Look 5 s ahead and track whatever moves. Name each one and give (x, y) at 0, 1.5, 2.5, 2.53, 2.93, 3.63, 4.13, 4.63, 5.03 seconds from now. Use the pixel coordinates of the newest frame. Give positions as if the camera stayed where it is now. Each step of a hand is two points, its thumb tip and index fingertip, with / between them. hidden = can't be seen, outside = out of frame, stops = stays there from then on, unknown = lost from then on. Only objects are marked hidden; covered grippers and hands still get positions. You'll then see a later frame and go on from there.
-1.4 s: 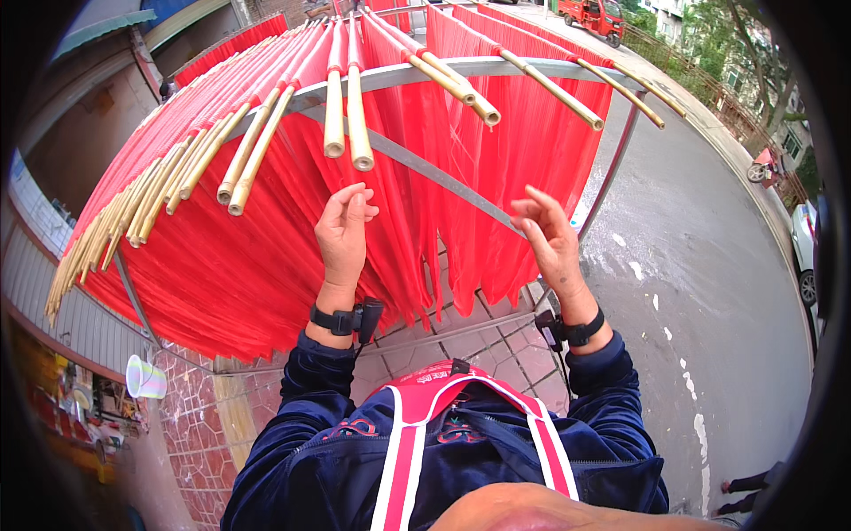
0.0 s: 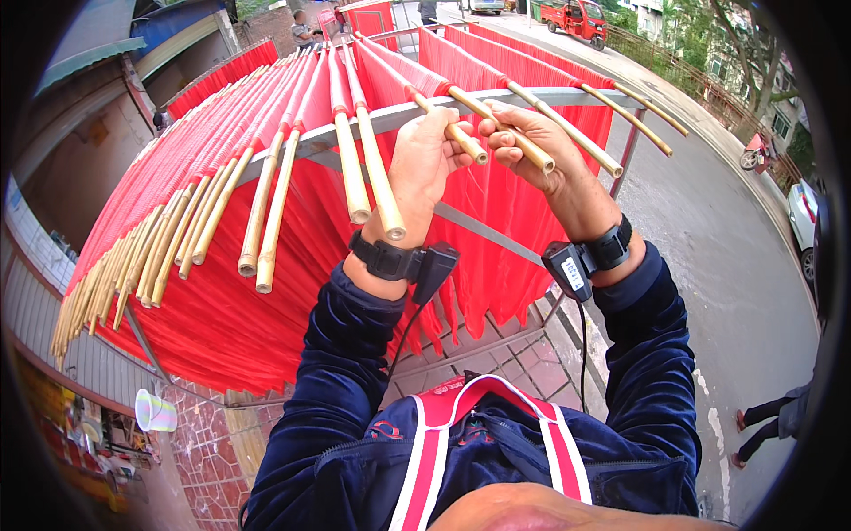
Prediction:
bamboo pole draped with red strands: (439, 117) (410, 130) (407, 126) (408, 126) (401, 126) stops
bunch of long red strands: (465, 246) (461, 247) (453, 241) (453, 244) (446, 247) (446, 247) (443, 237) (444, 189) (436, 183)
left hand: (449, 113)/(457, 117) (407, 107)/(423, 113) (408, 108)/(423, 108) (407, 107)/(424, 108) (383, 182)/(402, 175) (432, 212)/(426, 204) (441, 194)/(424, 181) (423, 178)/(417, 185) (422, 175)/(415, 180)
right hand: (499, 108)/(485, 115) (501, 112)/(481, 97) (528, 115)/(498, 98) (529, 124)/(499, 106) (480, 191)/(471, 186) (462, 194)/(454, 183) (449, 187)/(443, 176) (452, 179)/(451, 169) (451, 161)/(457, 170)

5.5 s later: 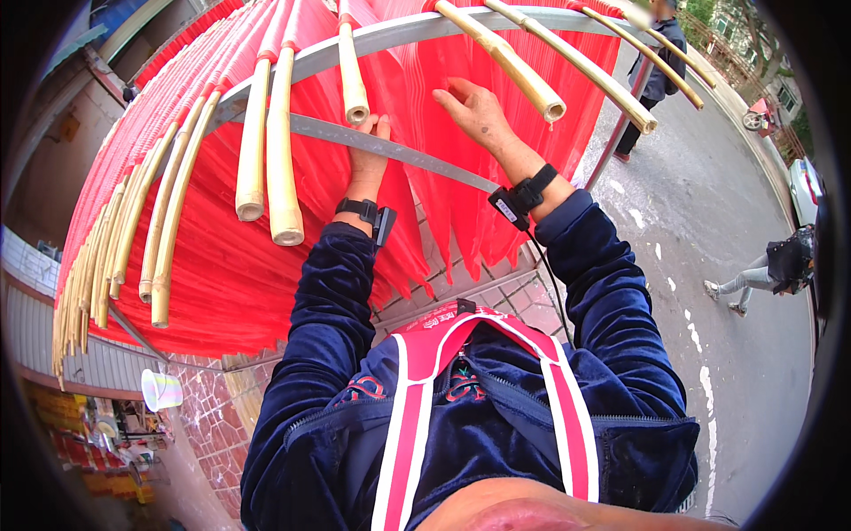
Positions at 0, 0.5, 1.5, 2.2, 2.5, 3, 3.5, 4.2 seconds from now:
bunch of long red strands: (412, 126) (410, 114) (413, 112) (412, 116) (414, 122) (416, 126) (430, 144) (422, 175)
left hand: (387, 118)/(380, 120) (389, 86)/(379, 96) (378, 95)/(371, 112) (379, 113)/(374, 130) (373, 120)/(368, 132) (375, 131)/(375, 140) (409, 171)/(401, 180) (378, 181)/(382, 183)
right hand: (441, 85)/(451, 90) (432, 58)/(439, 56) (441, 69)/(445, 75) (440, 87)/(445, 90) (456, 87)/(458, 88) (453, 103)/(455, 105) (454, 147)/(455, 148) (471, 146)/(467, 147)

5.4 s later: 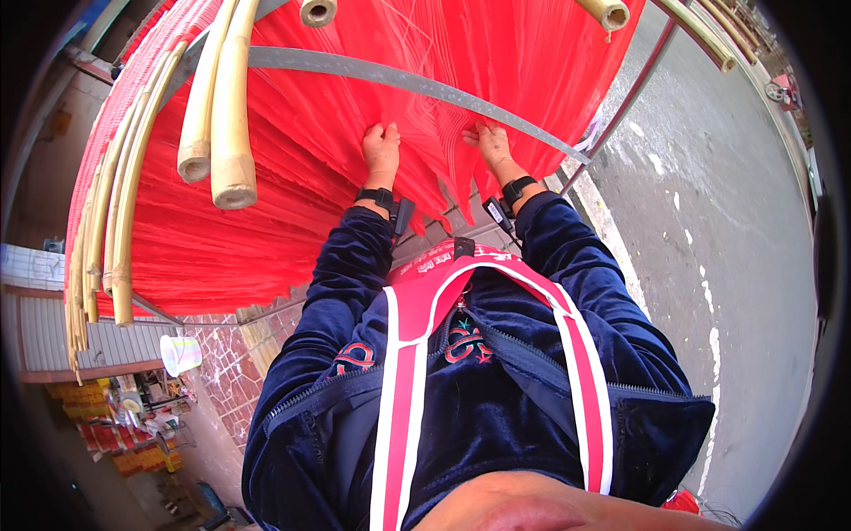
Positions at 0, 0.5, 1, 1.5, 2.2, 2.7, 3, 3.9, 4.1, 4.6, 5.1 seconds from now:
bunch of long red strands: (432, 117) (432, 126) (433, 125) (435, 123) (438, 149) (435, 151) (435, 149) (440, 154) (435, 159) (432, 169) (430, 173)
left hand: (393, 124)/(394, 129) (385, 131)/(387, 134) (409, 137)/(398, 134) (435, 140)/(429, 147) (428, 160)/(423, 167) (413, 177)/(412, 185) (399, 177)/(398, 185) (461, 168)/(453, 171) (447, 178)/(444, 186) (413, 195)/(410, 204) (399, 203)/(396, 215)
right hand: (476, 122)/(470, 119) (475, 134)/(470, 137) (463, 133)/(462, 135) (458, 137)/(456, 134) (466, 153)/(465, 148) (481, 146)/(478, 140) (492, 148)/(489, 142) (462, 164)/(462, 163) (465, 168)/(465, 169) (483, 166)/(483, 161) (495, 171)/(497, 165)

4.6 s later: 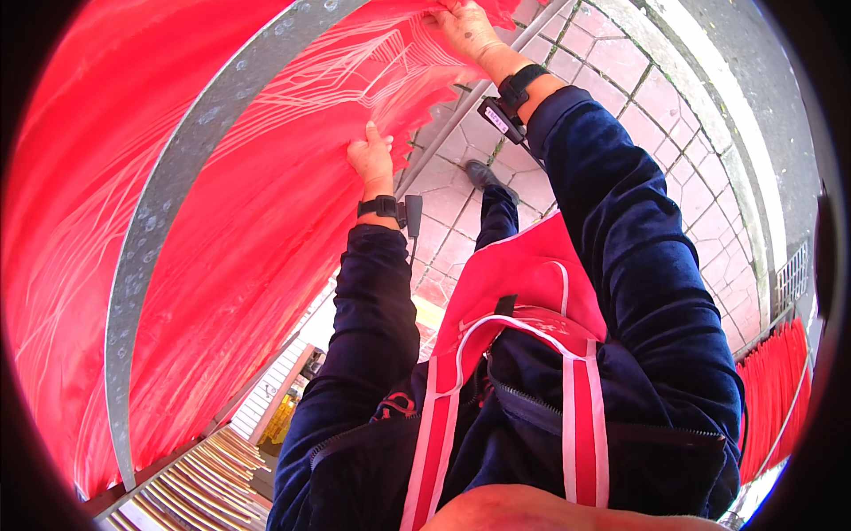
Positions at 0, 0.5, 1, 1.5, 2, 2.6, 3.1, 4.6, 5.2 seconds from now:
bunch of long red strands: (366, 73) (365, 84) (361, 88) (378, 74) (381, 72) (381, 97) (381, 112) (153, 53) (153, 53)
left hand: (370, 122)/(379, 132) (363, 146)/(373, 158) (375, 118)/(390, 125) (407, 75)/(404, 86) (393, 104)/(402, 119) (373, 152)/(378, 164) (362, 178)/(361, 186) (407, 133)/(405, 135) (280, 195)/(280, 181)
right hand: (435, 13)/(429, 3) (459, 10)/outside (424, 53)/(429, 50) (431, 60)/(427, 59) (474, 23)/(470, 17) (501, 20)/(492, 13) (516, 22)/(506, 17) (526, 88)/(520, 89) (556, 93)/(530, 88)

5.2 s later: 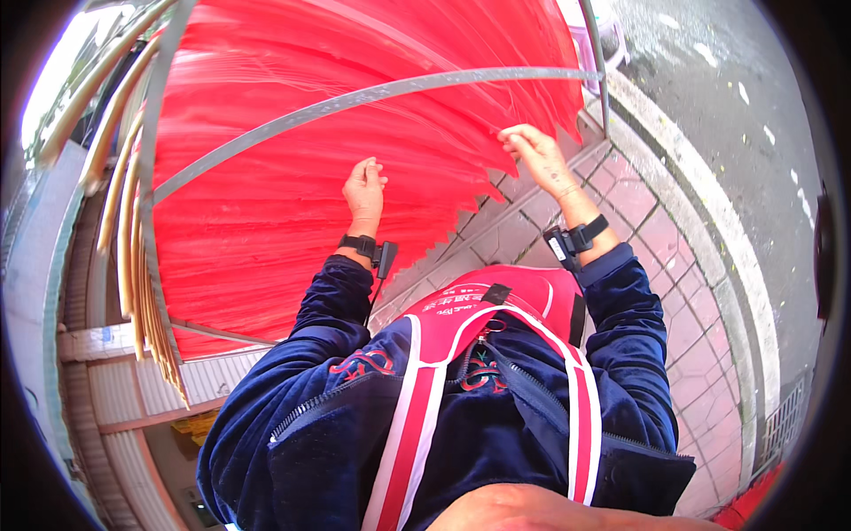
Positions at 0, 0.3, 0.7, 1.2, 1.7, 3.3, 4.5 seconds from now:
bamboo pole draped with red strands: hidden (195, 62) (195, 62) (211, 60) outside outside outside
bunch of long red strands: (425, 73) (425, 73) (425, 73) (425, 73) (377, 111) (245, 125) (245, 125)
bunch of long red strands: hidden hidden (250, 216) (250, 216) (276, 193) (333, 132) (361, 128)
left hand: (376, 166)/(379, 161) (290, 160)/(293, 153) (270, 168)/(274, 158) (276, 161)/(282, 148) (286, 146)/(283, 146) (317, 148)/(337, 148) (350, 153)/(352, 154)
right hand: (516, 143)/(507, 142) (403, 156)/(396, 159) (276, 185)/(262, 176) (125, 211)/(108, 190) (90, 152)/(96, 125) (370, 91)/(367, 90) (393, 100)/(404, 88)

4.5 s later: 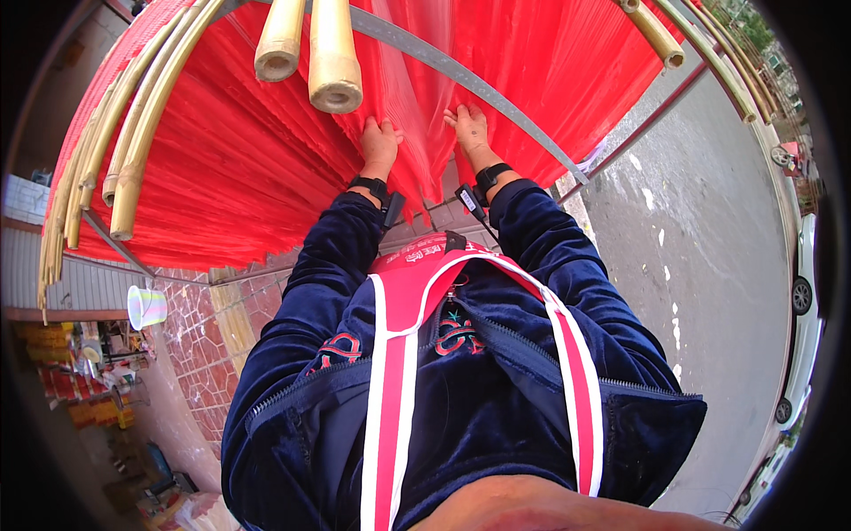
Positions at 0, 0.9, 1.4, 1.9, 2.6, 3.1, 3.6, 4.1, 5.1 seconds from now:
bamboo pole draped with red strands: (331, 37) (331, 37) (331, 37) (331, 37) (331, 37) (331, 37) (331, 37) (331, 37) outside
bunch of long red strands: (419, 106) (421, 122) (437, 129) (444, 137) (436, 145) (425, 128) (423, 131) (423, 131) (391, 129)
left hand: (388, 118)/(385, 119) (340, 130)/(339, 130) (362, 144)/(352, 146) (361, 143)/(353, 142) (315, 142)/(318, 146) (351, 155)/(352, 163) (380, 146)/(376, 144) (343, 71)/(361, 63) (349, 68)/(375, 68)
right hand: (458, 104)/(464, 100) (502, 106)/(508, 102) (507, 121)/(505, 121) (508, 129)/(513, 126) (530, 136)/(533, 133) (513, 135)/(517, 130) (495, 133)/(494, 136) (494, 69)/(462, 34) outside

